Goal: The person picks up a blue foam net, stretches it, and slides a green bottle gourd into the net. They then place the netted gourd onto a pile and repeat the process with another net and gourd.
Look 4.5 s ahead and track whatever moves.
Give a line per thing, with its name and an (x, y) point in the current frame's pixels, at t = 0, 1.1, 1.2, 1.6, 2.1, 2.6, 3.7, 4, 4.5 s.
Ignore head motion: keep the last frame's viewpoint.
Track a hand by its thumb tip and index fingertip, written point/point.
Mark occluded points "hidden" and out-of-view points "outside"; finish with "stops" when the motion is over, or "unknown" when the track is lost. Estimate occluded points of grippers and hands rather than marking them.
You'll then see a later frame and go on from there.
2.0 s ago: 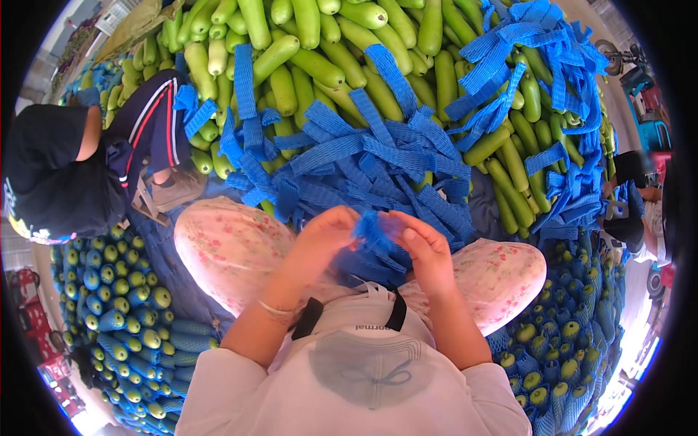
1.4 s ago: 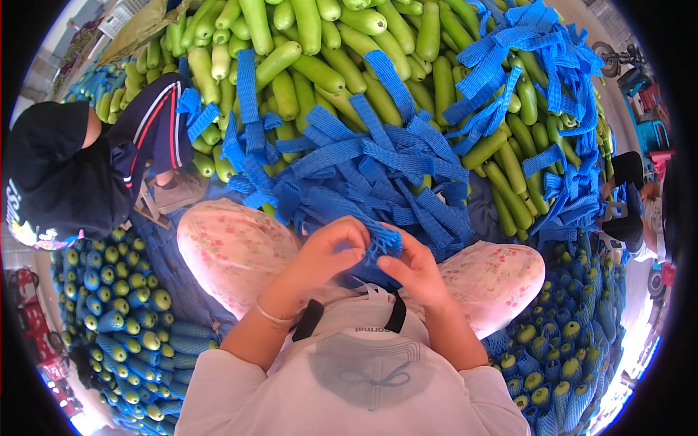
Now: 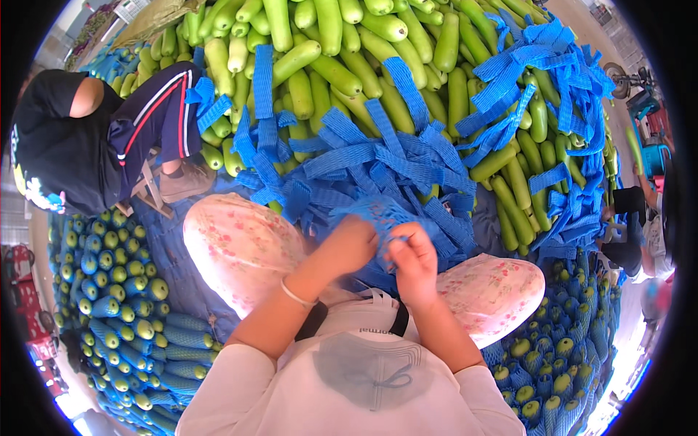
blue foam net: (384, 221) (341, 213) (344, 218) (374, 239) (372, 228) (353, 249) (387, 259) (394, 234) (553, 314)
green bottle gourd: (336, 74) (336, 74) (336, 74) (336, 74) (372, 121) (413, 186) (386, 265) (399, 235) (565, 306)
left hand: (377, 235)/(388, 223) (355, 173)/(371, 153) (343, 168)/(358, 152) (367, 205)/(380, 191) (402, 191)/(387, 169) (396, 222)/(388, 189) (380, 290)/(382, 257) (375, 312)/(379, 262) (303, 212)/(326, 170)
right hand: (387, 248)/(386, 241) (346, 285)/(342, 277) (344, 274)/(344, 266) (342, 96)/(362, 69) (410, 143)/(386, 152) (408, 222)/(395, 228) (413, 208)/(414, 211) (440, 222)/(431, 217) (543, 334)/(554, 293)

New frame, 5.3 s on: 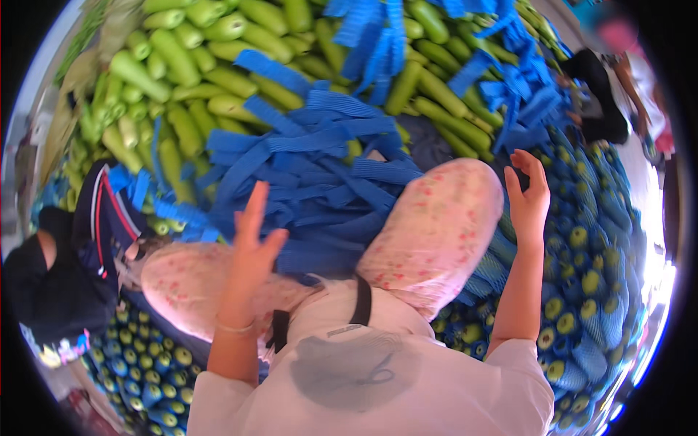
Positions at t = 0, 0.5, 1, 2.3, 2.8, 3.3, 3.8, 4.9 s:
blue foam net: hidden hidden (328, 209) (276, 245) (300, 192) (285, 200) (280, 195) (230, 205)
left hand: (280, 225)/(264, 188) (274, 225)/(265, 202) (292, 235)/(290, 212) (347, 257)/(346, 225) (275, 219)/(277, 191) (299, 227)/(301, 207) (286, 205)/(292, 180) (219, 159)/(236, 130)
right hand: (503, 177)/(512, 158) (355, 204)/(359, 191) (320, 188)/(320, 195) (296, 227)/(296, 219) (299, 239)/(300, 230) (295, 232)/(295, 228) (286, 252)/(284, 249) (253, 261)/(250, 267)

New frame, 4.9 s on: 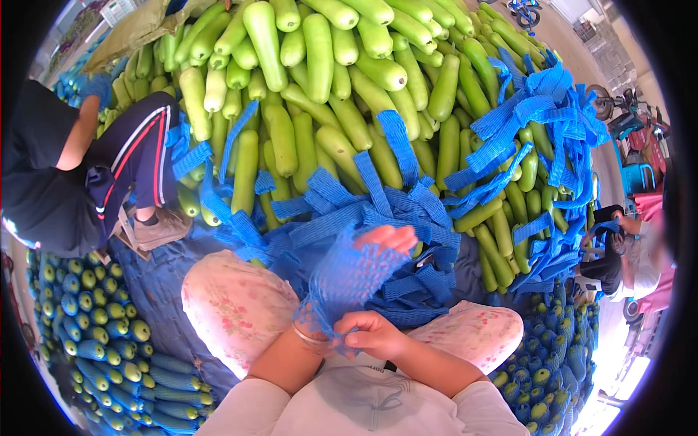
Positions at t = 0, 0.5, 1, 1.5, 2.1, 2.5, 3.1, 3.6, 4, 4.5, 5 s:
blue foam net: (347, 283) (343, 271) (350, 262) (360, 279) (335, 328) (374, 322) (427, 335) (448, 345) (503, 368) (463, 379) (411, 388)
curved green bottle gourd: (371, 93) (371, 93) (371, 93) (396, 130) (397, 248) (386, 324) (435, 339) (461, 346) (523, 368) (475, 379) (417, 388)
left hand: (356, 234)/(381, 212) (358, 212)/(365, 199) (368, 220)/(378, 206) (379, 238)/(371, 225) (388, 294)/(368, 246) (366, 341)/(368, 308) (360, 403)/(391, 375) (414, 406)/(444, 376) (405, 393)/(422, 358) (370, 337)/(384, 317) (355, 318)/(369, 301)
right hand: (346, 340)/(336, 342) (422, 159)/(421, 154) (391, 141)/(410, 126) (427, 158)/(407, 171) (385, 319)/(377, 306) (424, 272)/(425, 270) (457, 333)/(425, 307) (484, 341)/(435, 304) (522, 375)/(505, 340) (456, 387)/(476, 366) (394, 394)/(412, 374)

